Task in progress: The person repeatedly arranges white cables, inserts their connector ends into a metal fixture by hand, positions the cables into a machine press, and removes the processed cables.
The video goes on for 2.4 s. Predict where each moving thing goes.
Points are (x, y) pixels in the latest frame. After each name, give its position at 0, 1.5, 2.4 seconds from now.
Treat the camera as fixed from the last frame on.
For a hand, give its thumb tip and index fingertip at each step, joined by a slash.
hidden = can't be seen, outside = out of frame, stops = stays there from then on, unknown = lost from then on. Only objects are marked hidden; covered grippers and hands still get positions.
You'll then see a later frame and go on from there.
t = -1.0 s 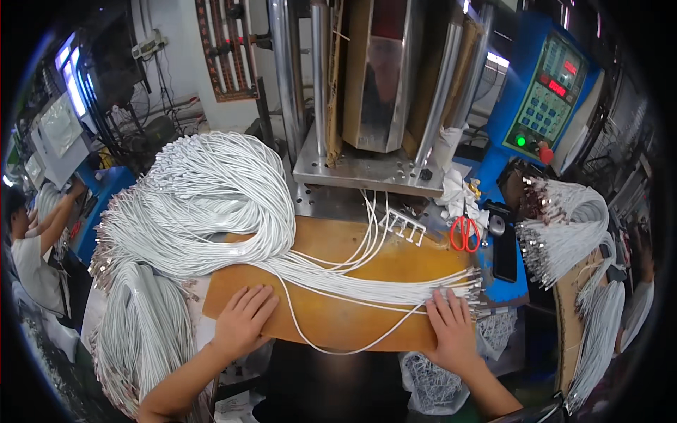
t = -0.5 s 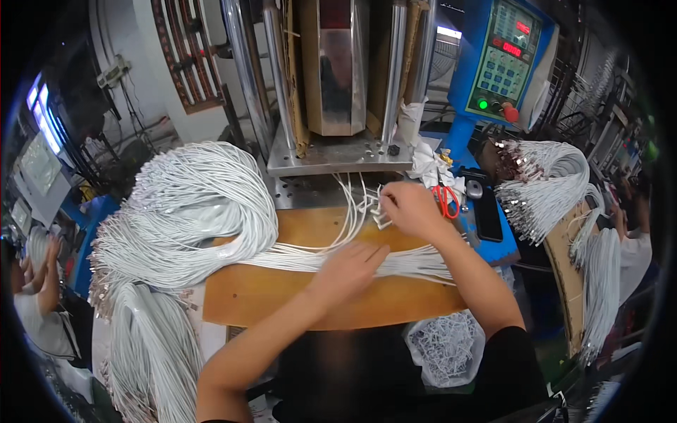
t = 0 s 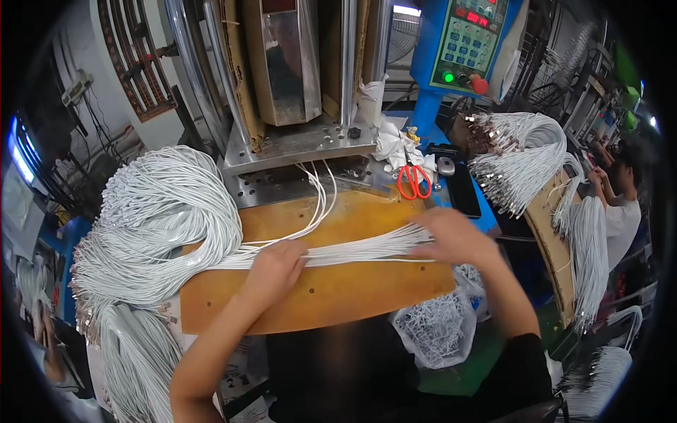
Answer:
small bunch of white cables: hidden (328, 341) (336, 307)
metal fixture bar: (367, 188) (367, 188) (352, 186)
left hand: (305, 262)/(306, 246) (388, 294)/(386, 300) (362, 210)/(366, 215)
right hand: (418, 251)/(417, 224) (374, 264)/(355, 252) (373, 205)/(369, 211)

